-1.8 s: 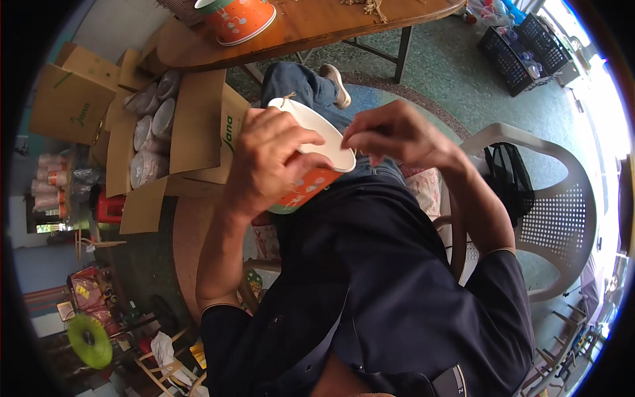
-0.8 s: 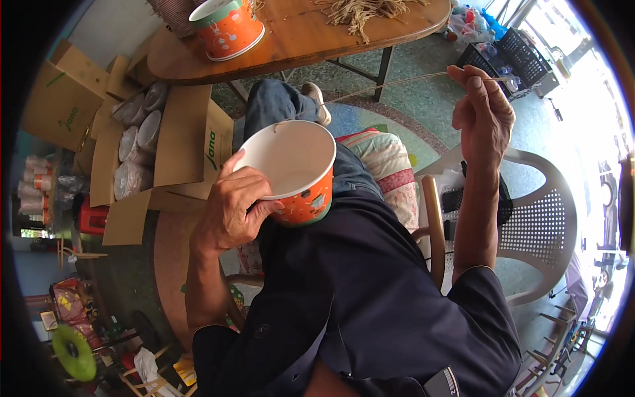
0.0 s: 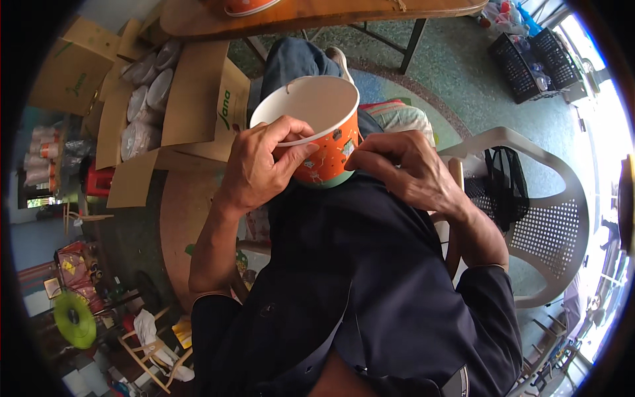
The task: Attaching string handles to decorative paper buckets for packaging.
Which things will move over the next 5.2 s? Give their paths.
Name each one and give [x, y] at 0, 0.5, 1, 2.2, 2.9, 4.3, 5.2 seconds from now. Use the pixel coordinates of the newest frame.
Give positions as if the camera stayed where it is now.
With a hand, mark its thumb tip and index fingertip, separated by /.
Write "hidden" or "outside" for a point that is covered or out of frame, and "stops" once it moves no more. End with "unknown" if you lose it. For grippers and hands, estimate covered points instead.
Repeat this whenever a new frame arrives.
orange paper bucket: [312, 131] [314, 131] [315, 129] [300, 117] [290, 120] [332, 148] [331, 143]
tan twine string: [349, 155] [339, 156] [335, 151] [332, 142] hidden [340, 115] [347, 115]
left hand: [315, 145]/[307, 135] [320, 152]/[316, 138] [329, 158]/[322, 141] [331, 145]/[331, 144] [335, 119]/[334, 128] [322, 111]/[332, 105] [331, 114]/[325, 99]
right hand: [362, 154]/[355, 162] [351, 166]/[347, 176] [352, 162]/[345, 172] [344, 160]/[340, 163] [355, 151]/[344, 120] [349, 154]/[341, 104] [358, 116]/[352, 113]

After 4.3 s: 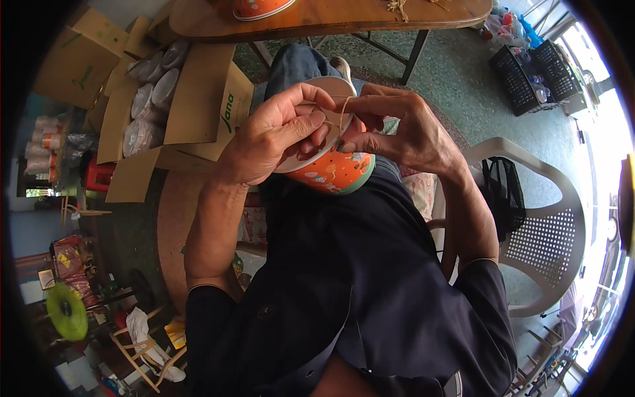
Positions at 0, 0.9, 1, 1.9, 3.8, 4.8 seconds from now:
tan twine string: [342, 111] [348, 111] [345, 114] [342, 134] [334, 109] [338, 124]
left hand: [324, 113]/[334, 108] [332, 116]/[327, 102] [328, 115]/[325, 101] [342, 140]/[339, 103] [341, 134]/[338, 121] [329, 122]/[327, 120]
right hand: [348, 155]/[343, 107] [358, 119]/[353, 116] [359, 122]/[354, 120] [363, 143]/[358, 138] [355, 137]/[352, 128] [355, 125]/[350, 100]

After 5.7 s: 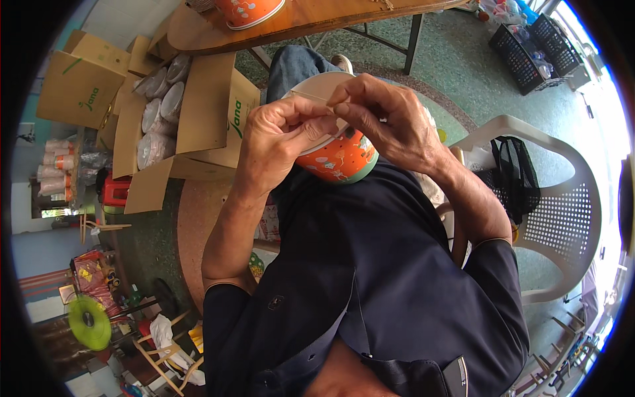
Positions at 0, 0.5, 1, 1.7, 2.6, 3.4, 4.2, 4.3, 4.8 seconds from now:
orange paper bucket: [332, 139] [326, 146] [325, 149] [325, 145] [327, 142] [331, 136] [332, 128] [332, 128] [340, 126]
tan twine string: [323, 102] [324, 128] [324, 131] [322, 121] [329, 124] [329, 111] [333, 116] [334, 116] [340, 109]
left hand: [331, 119]/[334, 116] [312, 118]/[311, 117] [315, 125]/[314, 122] [318, 124]/[311, 121] [322, 118]/[315, 103] [326, 113]/[311, 99] [332, 119]/[324, 98] [333, 122]/[326, 100] [325, 127]/[329, 110]
right hand: [342, 112]/[339, 109] [336, 118]/[325, 108] [336, 128]/[327, 126] [339, 131]/[336, 129] [342, 127]/[337, 125] [340, 121]/[339, 122] [343, 110]/[340, 122] [345, 106]/[343, 121] [355, 95]/[351, 108]

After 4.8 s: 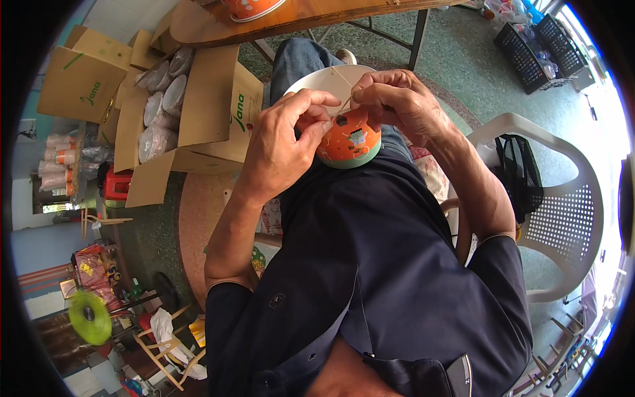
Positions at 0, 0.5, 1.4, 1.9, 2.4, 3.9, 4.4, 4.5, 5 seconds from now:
orange paper bucket: [343, 119] [341, 126] [287, 110] outside outside hidden hidden hidden hidden
tan twine string: [344, 101] [339, 109] [286, 80] hidden hidden hidden hidden hidden hidden
orange paper bucket: [255, 8] [255, 8] [255, 8] [255, 8] [255, 8] outside outside outside outside
orange paper bucket: hidden hidden hidden hidden hidden [236, 9] outside outside outside
left hand: [329, 120]/[333, 103] [335, 118]/[332, 112] [245, 72]/[247, 75] [298, 83]/[290, 74] [313, 98]/[306, 87] [233, 2]/[243, 4] [235, 1]/outside stops
right hand: [360, 88]/[356, 101] [355, 122]/[354, 108] [335, 158]/[313, 92] unknown

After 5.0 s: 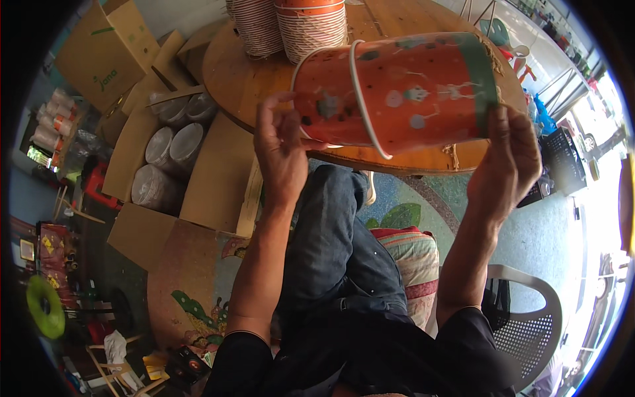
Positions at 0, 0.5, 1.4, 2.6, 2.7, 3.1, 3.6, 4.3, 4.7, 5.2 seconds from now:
orange paper bucket: [425, 91] [369, 157] [336, 301] [337, 300] [334, 298] [334, 290] [342, 287] [338, 289] stops
orange paper bucket: [325, 96] [322, 71] [322, 71] [322, 71] [322, 71] [322, 71] [322, 71] hidden hidden hidden
tan twine string: hidden hidden hidden hidden hidden [414, 91] [411, 125] [347, 292] [347, 299] [350, 303]
left hand: [301, 111]/[295, 93] [273, 96]/[263, 82] [324, 291]/[345, 279] [333, 306]/[328, 302] [329, 304]/[324, 300] [318, 292]/[312, 287] [325, 291]/[321, 286] [323, 292]/[325, 273] [332, 304]/[333, 282] [335, 311]/[339, 288]
right hand: [504, 110]/[500, 104] [450, 152]/[436, 147] [463, 180]/[463, 178] [446, 74]/[446, 72] [433, 73]/[432, 71] [421, 93]/[423, 92] [414, 134]/[407, 140] [362, 296]/[361, 287] [357, 300]/[357, 296] [358, 304]/[362, 303]

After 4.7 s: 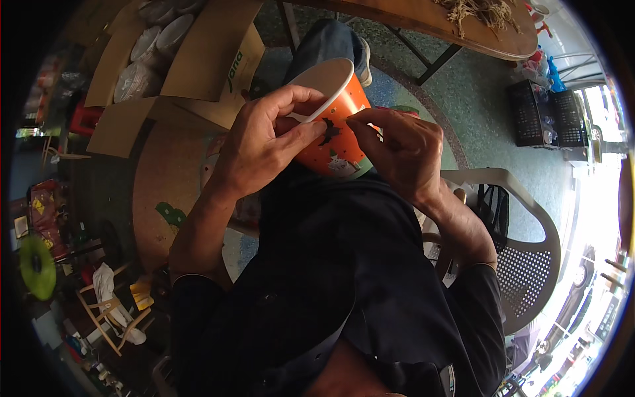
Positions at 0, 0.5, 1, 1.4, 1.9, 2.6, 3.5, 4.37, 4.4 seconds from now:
orange paper bucket: [329, 119] [330, 119] [332, 119] [338, 130] [339, 132] [336, 133] [345, 130] stops
tan twine string: [343, 121] [347, 125] [349, 125] hidden hidden [350, 154] [354, 138] [354, 144] [354, 144]
left hand: [324, 122]/[327, 100] [328, 133]/[334, 106] [329, 128]/[345, 113] [342, 123]/[354, 120] [352, 129]/[358, 129] [342, 132]/[348, 135] [353, 146]/[372, 120] [347, 142]/[348, 136] [347, 142]/[347, 137]
right hand: [356, 126]/[356, 116] [357, 130]/[363, 124] [358, 131]/[363, 125] [362, 141]/[367, 135] [377, 142]/[374, 133] [363, 153]/[378, 116] [375, 143]/[370, 133] [373, 150]/[367, 138] [375, 151]/[368, 138]

